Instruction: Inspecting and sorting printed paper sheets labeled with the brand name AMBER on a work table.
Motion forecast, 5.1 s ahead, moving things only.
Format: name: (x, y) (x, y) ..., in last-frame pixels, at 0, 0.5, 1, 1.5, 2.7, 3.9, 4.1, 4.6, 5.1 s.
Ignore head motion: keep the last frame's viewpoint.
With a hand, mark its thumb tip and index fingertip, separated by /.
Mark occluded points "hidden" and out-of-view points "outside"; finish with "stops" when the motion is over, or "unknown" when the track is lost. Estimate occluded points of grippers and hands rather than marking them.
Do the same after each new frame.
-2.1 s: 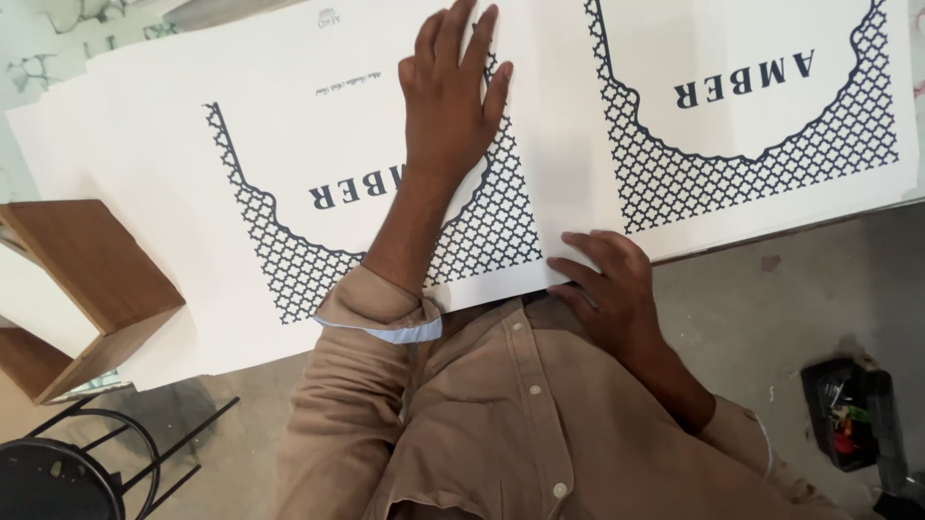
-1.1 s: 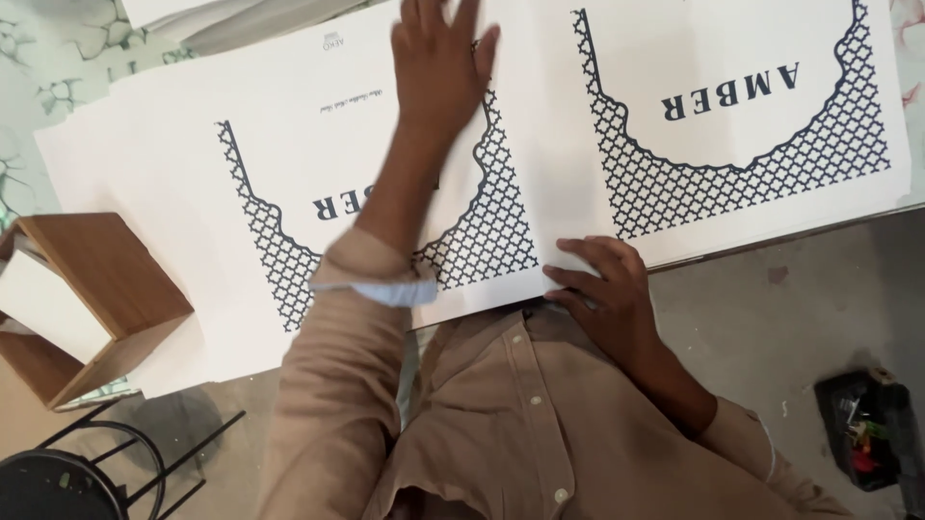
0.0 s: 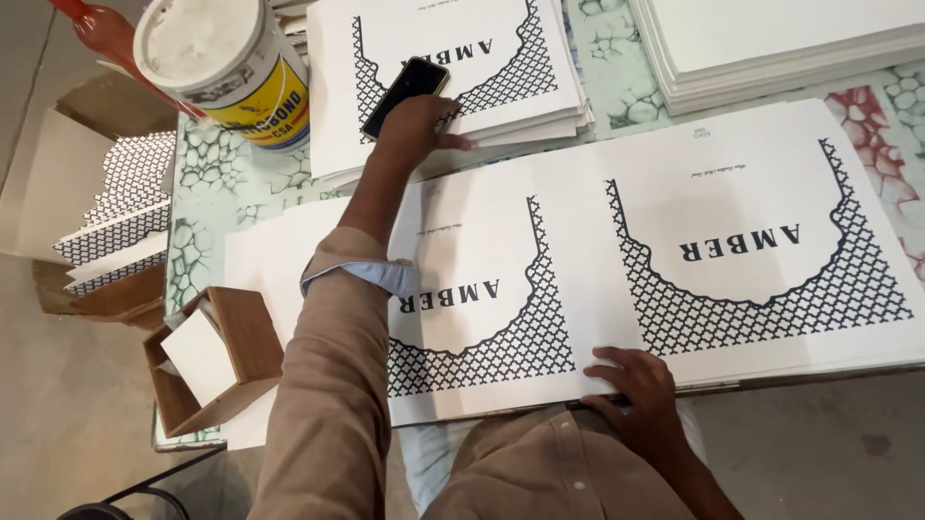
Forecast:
white AMBER printed sheet: (448, 61) (464, 35) (325, 57) (412, 247) (435, 281) (432, 290) stops
left hand: (468, 151)/(453, 116) (427, 78)/(425, 78) (182, 16)/outside (441, 377)/(449, 363) (512, 348)/(509, 328) (538, 222)/(544, 217) (541, 222)/(543, 217) (542, 219)/(540, 214) (540, 224)/(534, 224)
right hand: (587, 400)/(592, 373) (586, 396)/(592, 370) (586, 390)/(593, 365) (607, 396)/(601, 363) (574, 309)/(571, 269) (574, 311)/(575, 273) (574, 311)/(575, 273) (575, 310)/(575, 274) (739, 179)/(769, 133)

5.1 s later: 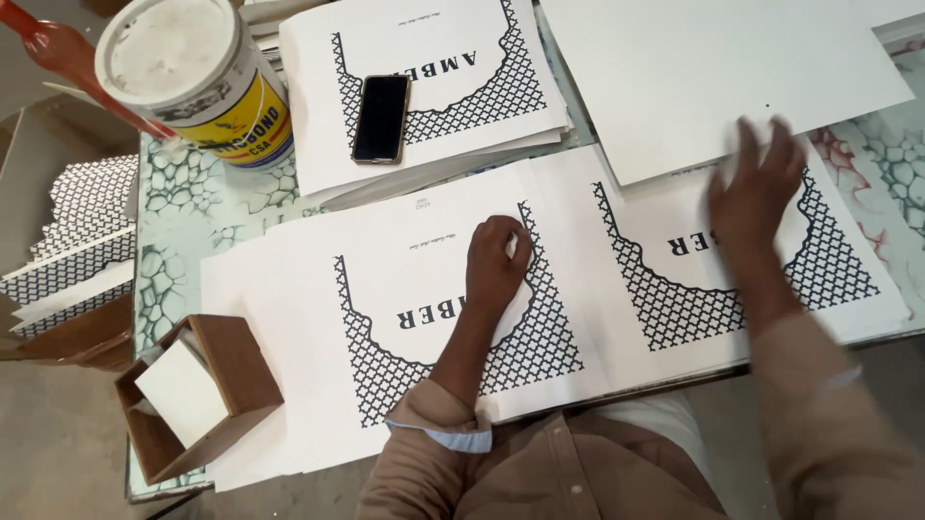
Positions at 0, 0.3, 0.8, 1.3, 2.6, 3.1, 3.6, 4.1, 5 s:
white AMBER printed sheet: (723, 72) (782, 58) (780, 199) (731, 235) (724, 232) (725, 233) (709, 244) (702, 244) (701, 247)
left hand: (526, 234)/(520, 235) (525, 241)/(520, 234) (521, 248)/(517, 214) (521, 226)/(513, 189) (532, 226)/(521, 193) (535, 227)/(521, 194) (536, 227)/(521, 194) (532, 228)/(520, 194) (537, 230)/(523, 201)
right hand: (711, 180)/(735, 134) (824, 181)/(821, 177) (826, 313)/(848, 290) (760, 340)/(782, 322) (753, 338)/(781, 319) (768, 335)/(777, 322) (691, 369)/(685, 382) (695, 384)/(697, 400) (599, 408)/(590, 387)

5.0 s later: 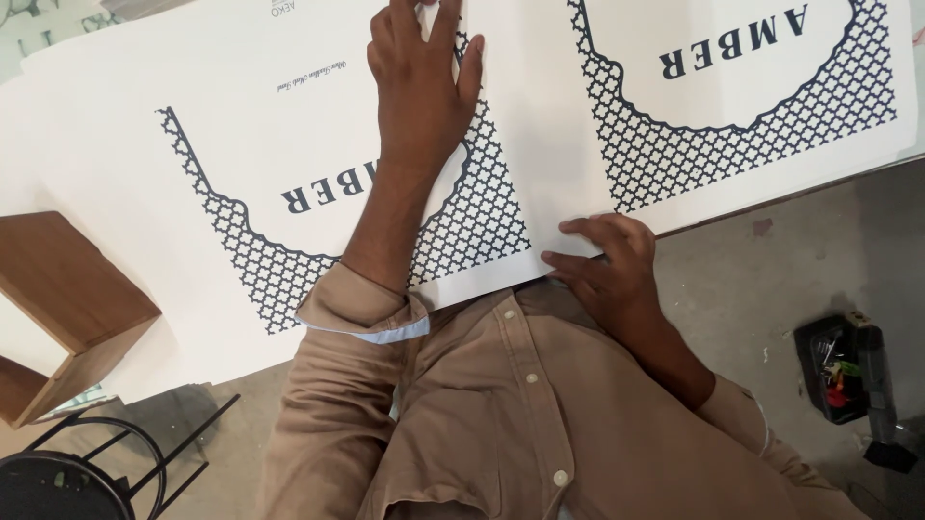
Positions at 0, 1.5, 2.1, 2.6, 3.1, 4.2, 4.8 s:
white AMBER printed sheet: outside outside outside outside hidden (337, 180) (334, 182)
left hand: (478, 42)/outside (486, 49)/outside (484, 155)/(442, 74) outside unknown
right hand: (556, 276)/(548, 257) (557, 275)/(549, 254) (563, 241)/(561, 241) (565, 239)/(564, 239) (568, 231)/(569, 231) (511, 184)/(520, 119) (501, 183)/(508, 118)

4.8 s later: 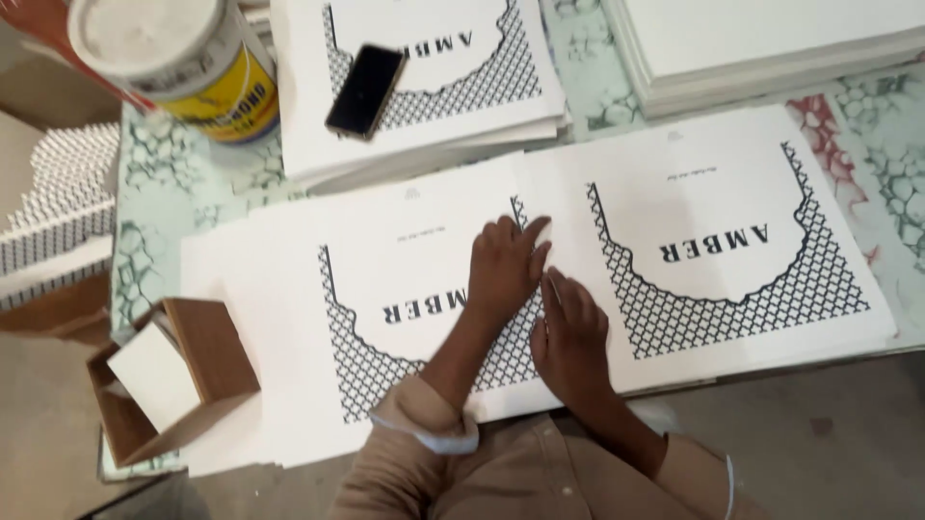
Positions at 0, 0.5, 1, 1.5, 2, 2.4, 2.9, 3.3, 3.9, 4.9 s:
white AMBER printed sheet: (766, 32) (766, 32) (766, 32) (766, 32) (766, 32) (766, 32) (697, 68) (701, 156) (705, 236) (676, 242)
left hand: (548, 245)/(546, 217) (538, 243)/(539, 223) (531, 240)/(538, 222) (541, 244)/(534, 247) (538, 246)/(536, 240) (536, 254)/(540, 250) (534, 254)/(535, 249) (520, 246)/(510, 213) (533, 248)/(511, 203) (534, 238)/(526, 200)
right hand: (540, 323)/(547, 276) (541, 325)/(543, 281) (552, 322)/(538, 302) (546, 320)/(550, 317) (550, 321)/(547, 310) (719, 137)/(748, 92) (779, 128)/(780, 105) unknown

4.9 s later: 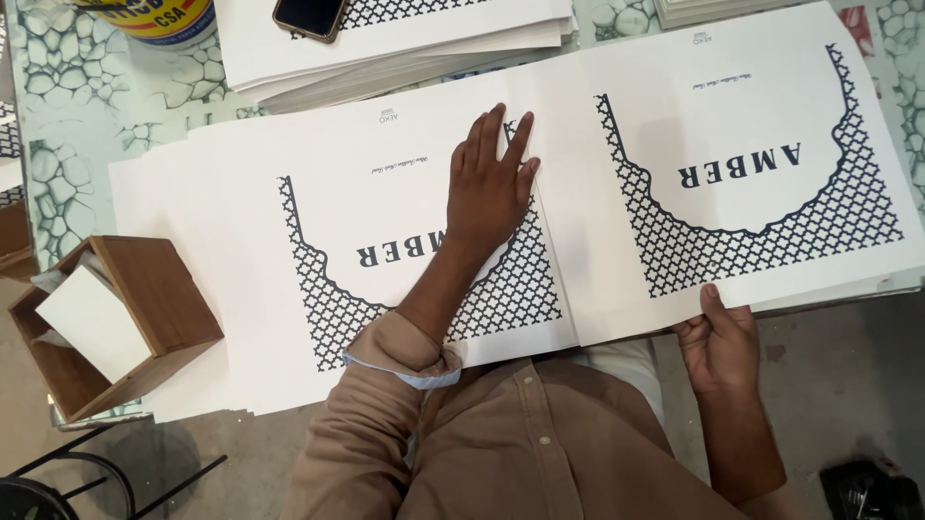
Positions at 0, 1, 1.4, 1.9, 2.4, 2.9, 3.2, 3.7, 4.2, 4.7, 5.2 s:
right hand: (709, 286)/(705, 269) (666, 317)/(659, 339) (664, 319)/(656, 340) (663, 321)/(656, 341) (665, 319)/(656, 341) (600, 353)/(612, 331) (586, 356)/(586, 334) (586, 358)/(583, 336) (583, 357)/(579, 330) stops

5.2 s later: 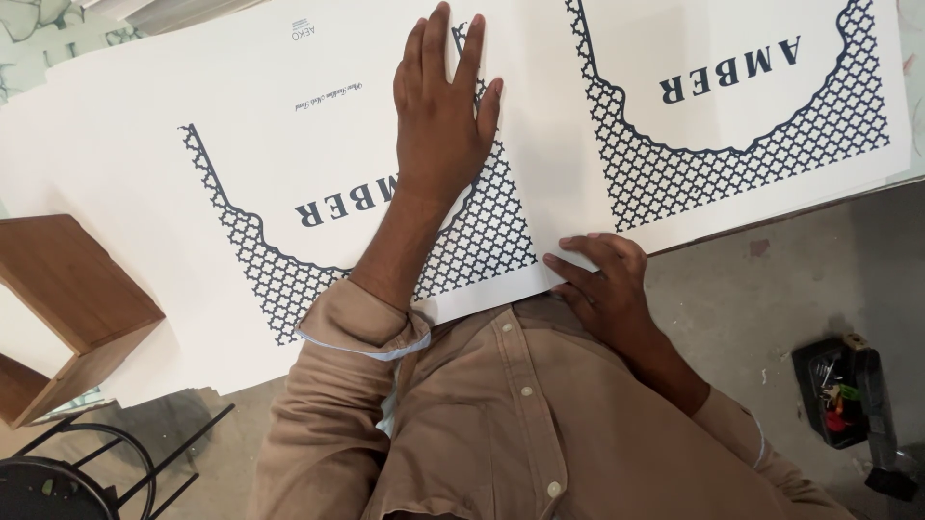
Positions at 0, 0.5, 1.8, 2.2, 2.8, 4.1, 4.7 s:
white AMBER printed sheet: hidden hidden outside (328, 5) (358, 188) (355, 199) (355, 199)
left hand: (495, 82)/(475, 20) (485, 41)/outside outside unknown
right hand: (554, 290)/(549, 258) (557, 287)/(549, 256) (555, 283)/(563, 261) (558, 281)/(566, 259) (573, 216)/(570, 168) (537, 221)/(535, 170) outside

